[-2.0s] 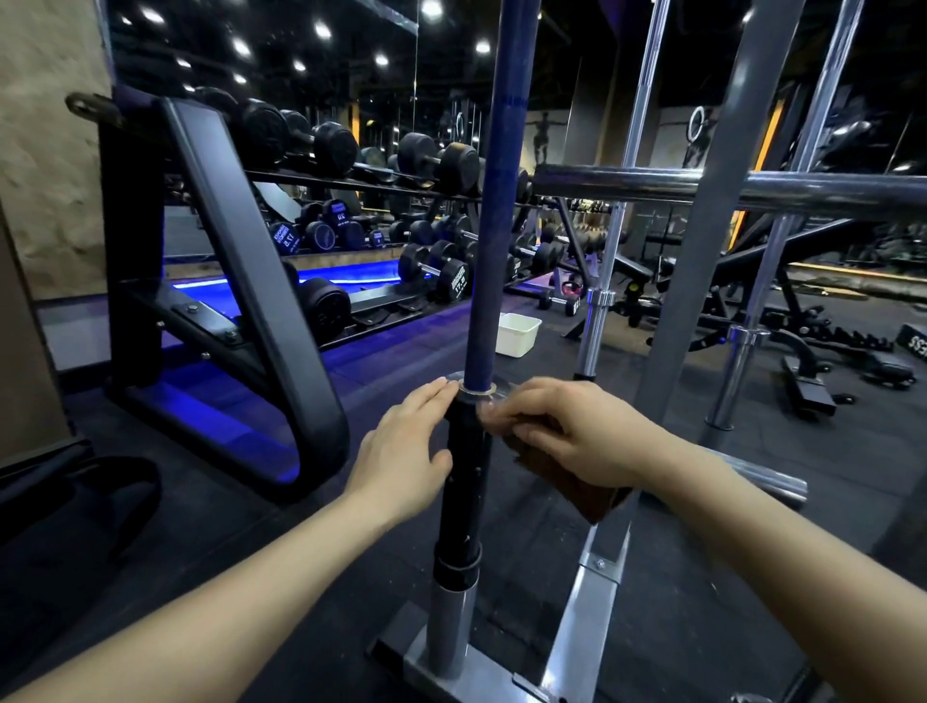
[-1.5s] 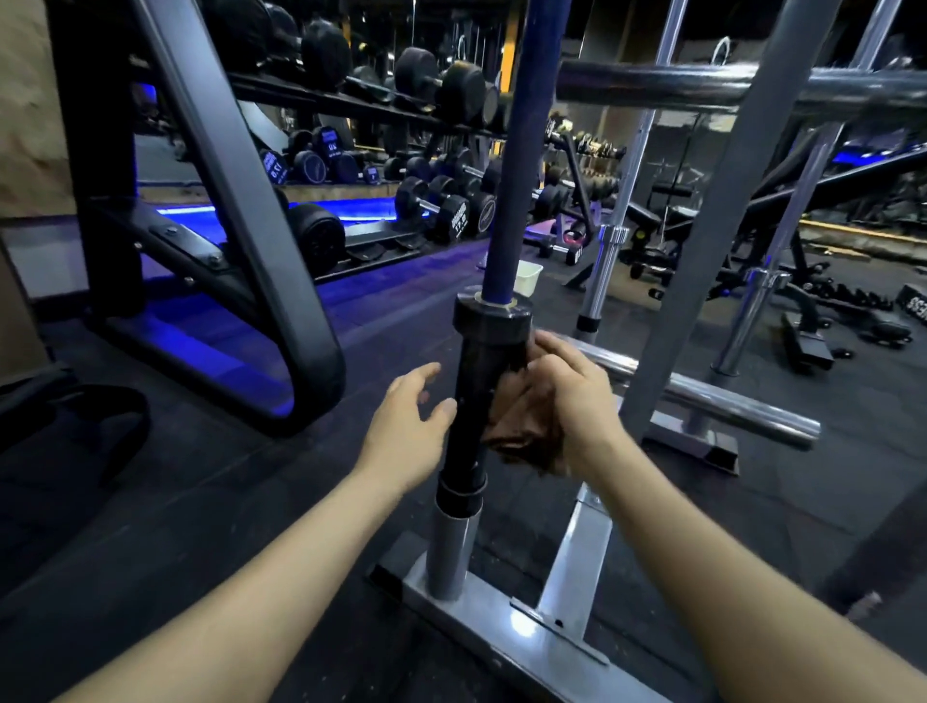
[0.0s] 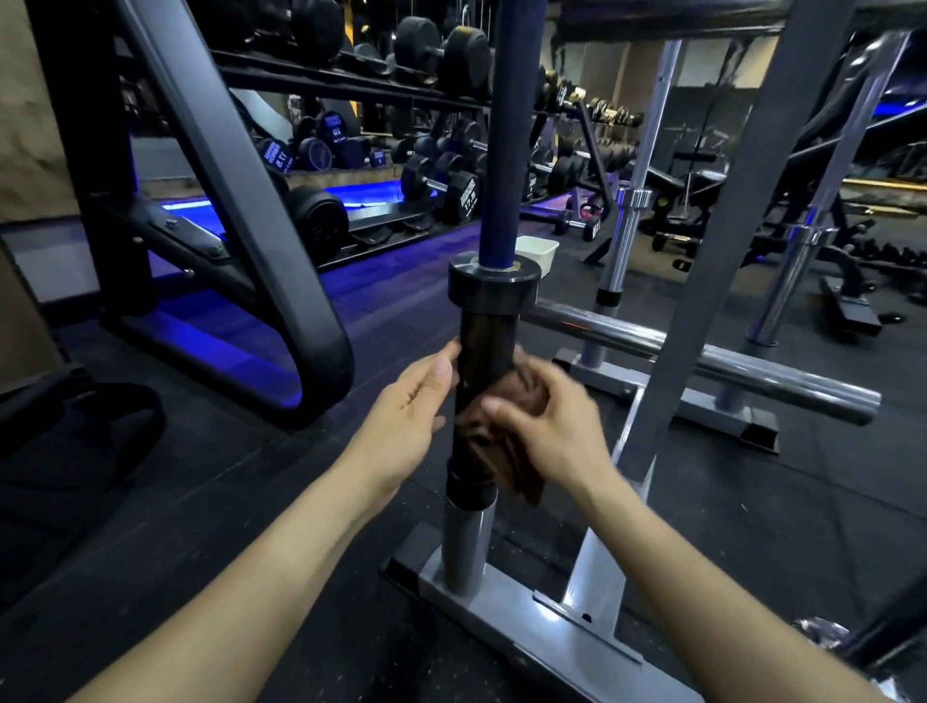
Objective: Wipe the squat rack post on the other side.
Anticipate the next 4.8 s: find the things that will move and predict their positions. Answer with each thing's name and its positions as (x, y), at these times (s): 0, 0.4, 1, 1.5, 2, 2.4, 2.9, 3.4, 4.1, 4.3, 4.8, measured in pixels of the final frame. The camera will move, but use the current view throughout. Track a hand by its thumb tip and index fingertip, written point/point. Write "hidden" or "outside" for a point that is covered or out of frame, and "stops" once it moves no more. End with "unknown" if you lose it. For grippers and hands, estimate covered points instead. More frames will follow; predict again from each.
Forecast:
brown cloth: (505, 431) (496, 444) (496, 405) (492, 441) (495, 446) (506, 489) (504, 431) (499, 489) (510, 481) (508, 482) (427, 454)
left hand: (448, 358)/(468, 335) (446, 368)/(464, 343) (446, 390)/(471, 372) (443, 398)/(465, 380) (443, 418)/(461, 392) (443, 420)/(458, 392) (443, 420)/(456, 396) (448, 423)/(462, 404) (460, 415)/(469, 409) (480, 425)/(479, 451) (427, 393)/(412, 405)
right hand: (485, 400)/(510, 349) (476, 425)/(498, 372) (469, 380)/(504, 329) (469, 423)/(497, 368) (476, 435)/(502, 371) (481, 472)/(492, 412) (481, 412)/(507, 354) (473, 482)/(488, 437) (488, 503)/(508, 417) (464, 533)/(498, 422) (475, 484)/(481, 390)

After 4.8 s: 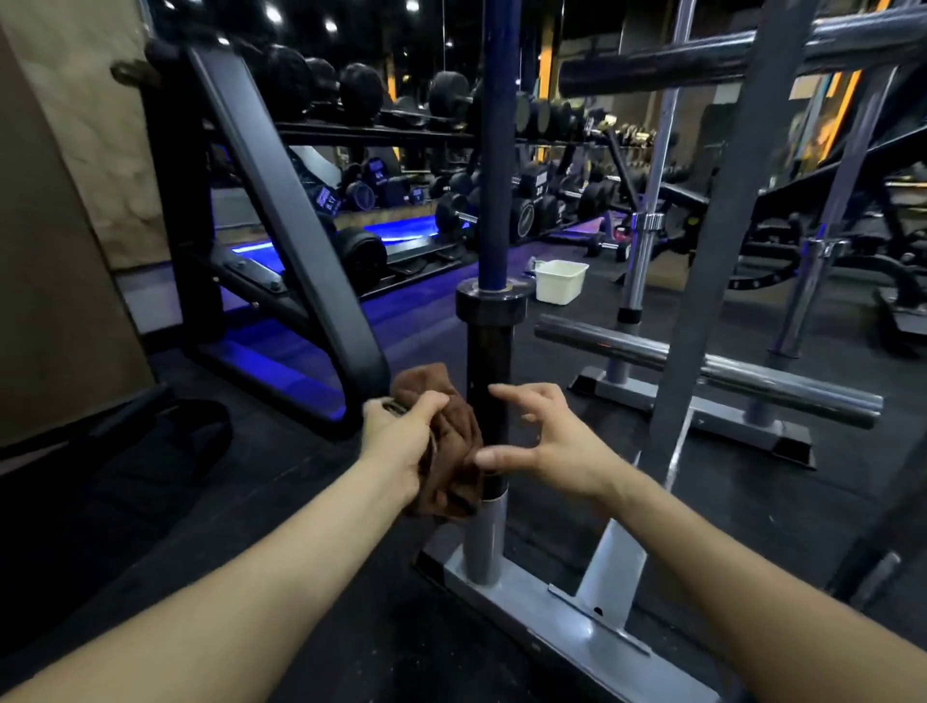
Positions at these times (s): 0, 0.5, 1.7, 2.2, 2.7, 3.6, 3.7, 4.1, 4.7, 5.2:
brown cloth: (442, 442) (479, 481) (471, 524) (516, 464) (437, 519) (514, 524) (517, 520) (506, 473) (495, 510) (562, 510)
left hand: (441, 391)/(430, 403) (487, 430)/(473, 423) (493, 499)/(490, 464) (520, 463)/(528, 431) (437, 474)/(452, 442) (495, 465)/(495, 457) (500, 457)/(497, 453) (449, 437)/(450, 444) (438, 467)/(445, 474) (470, 461)/(471, 469)
right hand: (474, 458)/(483, 388) (505, 412)/(516, 373) (516, 480)/(501, 437) (548, 478)/(537, 443) (540, 479)/(527, 445) (501, 492)/(495, 452) (505, 491)/(500, 447) (498, 459)/(496, 415) (474, 466)/(470, 457) (541, 454)/(521, 441)

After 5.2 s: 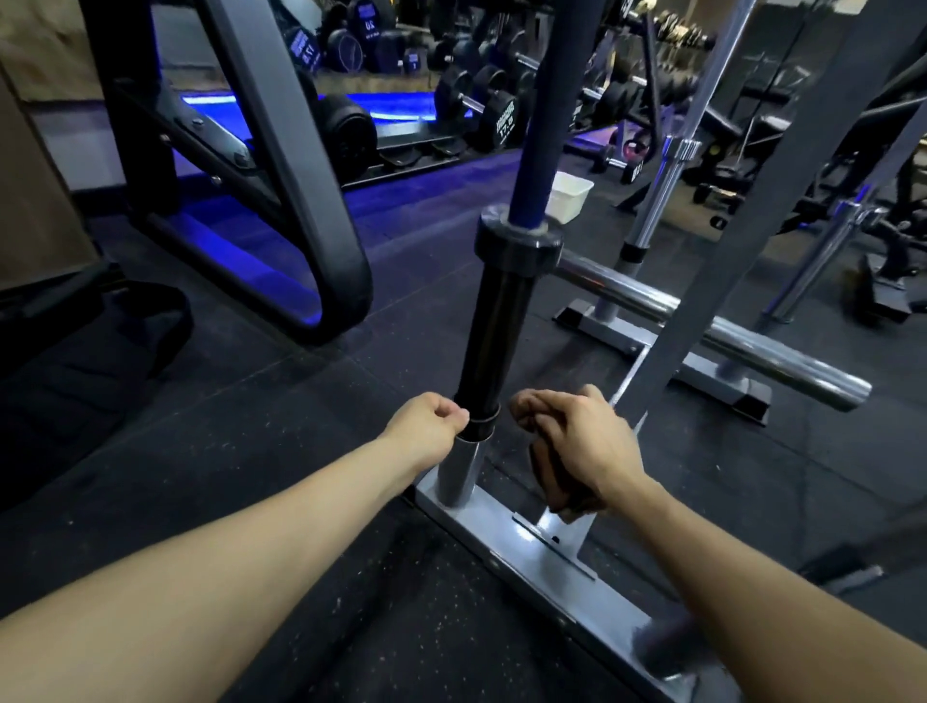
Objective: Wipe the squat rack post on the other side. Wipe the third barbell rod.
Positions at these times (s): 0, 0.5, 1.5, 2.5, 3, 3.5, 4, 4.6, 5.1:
brown cloth: (552, 467) (655, 254) hidden hidden hidden hidden hidden hidden hidden
left hand: (463, 407)/(463, 415) (506, 175)/(522, 172) unknown
right hand: (539, 408)/(518, 391) (615, 170)/(600, 176) unknown

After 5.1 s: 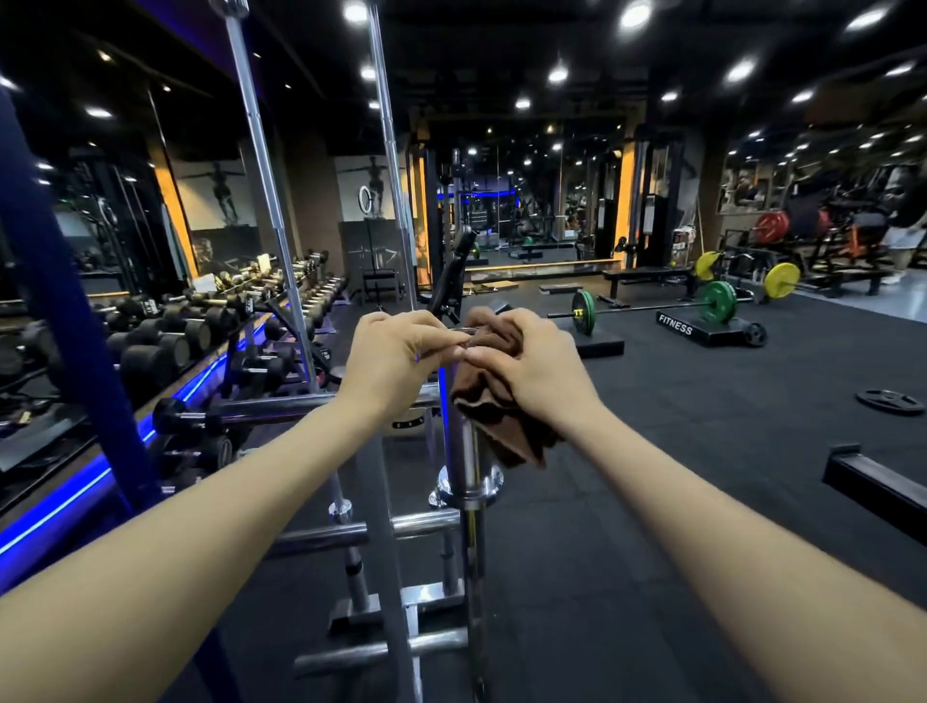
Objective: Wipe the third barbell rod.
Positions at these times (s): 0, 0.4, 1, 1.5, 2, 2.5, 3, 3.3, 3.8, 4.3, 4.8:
brown cloth: (497, 397) (508, 452) (498, 429) (497, 419) (522, 519) (500, 415) (493, 432) (513, 494) stops
left hand: (469, 348)/(476, 335) (470, 342)/(479, 332) (468, 340)/(475, 328) (471, 340)/(476, 326) (442, 347)/(469, 327) (441, 351)/(456, 333) (457, 347)/(468, 341) (463, 340)/(472, 333) (472, 340)/(475, 340) (470, 341)/(473, 341) (488, 329)/(483, 336)
right hand: (467, 346)/(488, 331) (472, 408)/(483, 397) (469, 376)/(474, 362) (467, 373)/(480, 354) (481, 474)/(487, 455) (468, 372)/(478, 341) (471, 374)/(475, 366) (480, 441)/(495, 441) (486, 459)/(496, 464) (485, 455)/(485, 447) (493, 441)/(500, 448)

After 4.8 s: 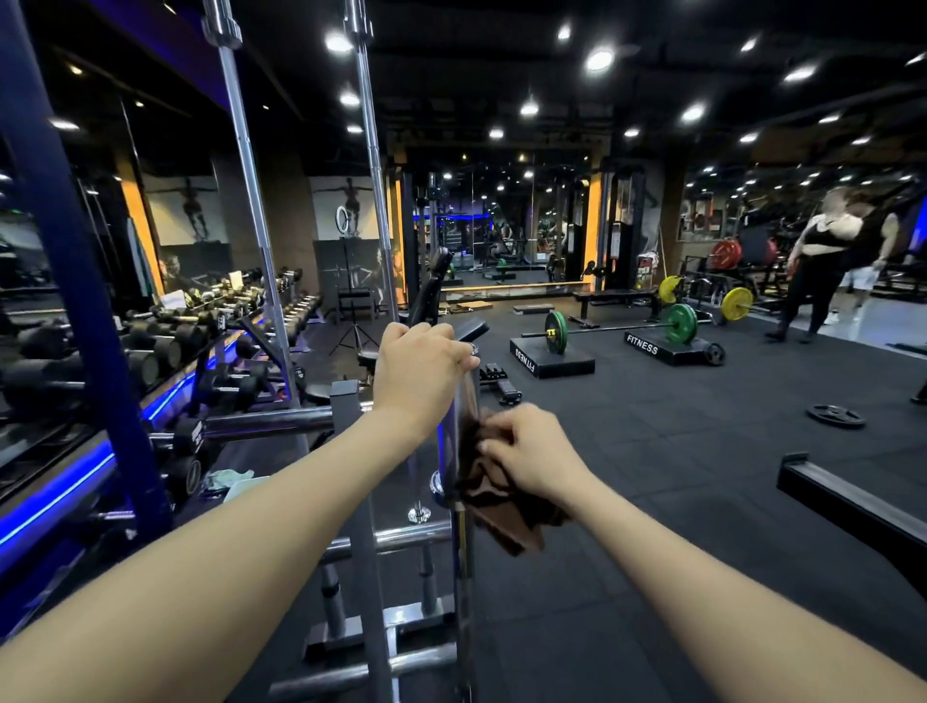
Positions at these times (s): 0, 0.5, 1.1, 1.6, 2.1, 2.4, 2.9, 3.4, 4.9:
brown cloth: (503, 496) (488, 470) (490, 474) (498, 512) (504, 535) (496, 516) (467, 459) (467, 459) (512, 433)
left hand: (479, 341)/(473, 348) (444, 355)/(451, 351) (457, 346)/(461, 349) (455, 349)/(458, 359) (471, 337)/(462, 351) (442, 364)/(452, 353) (438, 365)/(449, 362) (444, 363)/(450, 360) (448, 364)/(454, 360)
right hand: (483, 443)/(489, 450) (469, 425)/(496, 432) (465, 427)/(483, 438) (471, 465)/(475, 463) (482, 484)/(482, 491) (472, 476)/(482, 449) (459, 412)/(468, 397) (463, 408)/(471, 387) (530, 370)/(540, 371)

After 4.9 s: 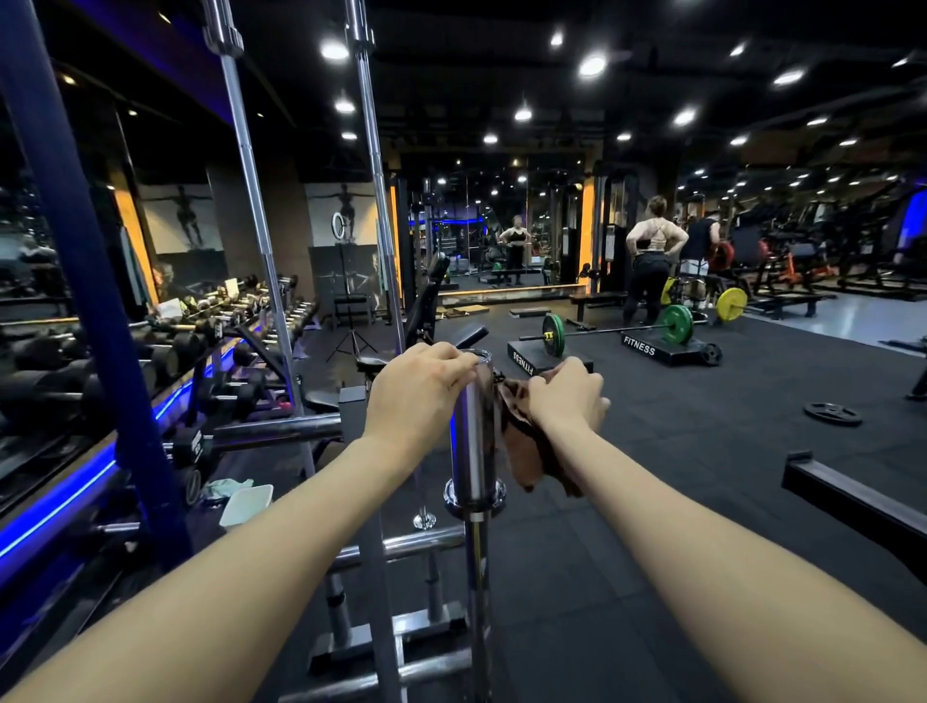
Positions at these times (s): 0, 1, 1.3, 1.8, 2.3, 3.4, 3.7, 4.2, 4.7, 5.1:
brown cloth: (530, 438) (510, 392) (519, 462) (511, 485) (501, 498) (493, 424) (501, 491) (494, 508) (519, 485) (527, 544)
right hand: (547, 374)/(556, 375) (486, 368)/(508, 334) (496, 441)/(494, 407) (501, 464)/(491, 434) (489, 469)/(503, 443) (482, 389)/(506, 362) (486, 459)/(501, 429) (482, 474)/(505, 448) (503, 465)/(500, 433) (500, 515)/(488, 473)

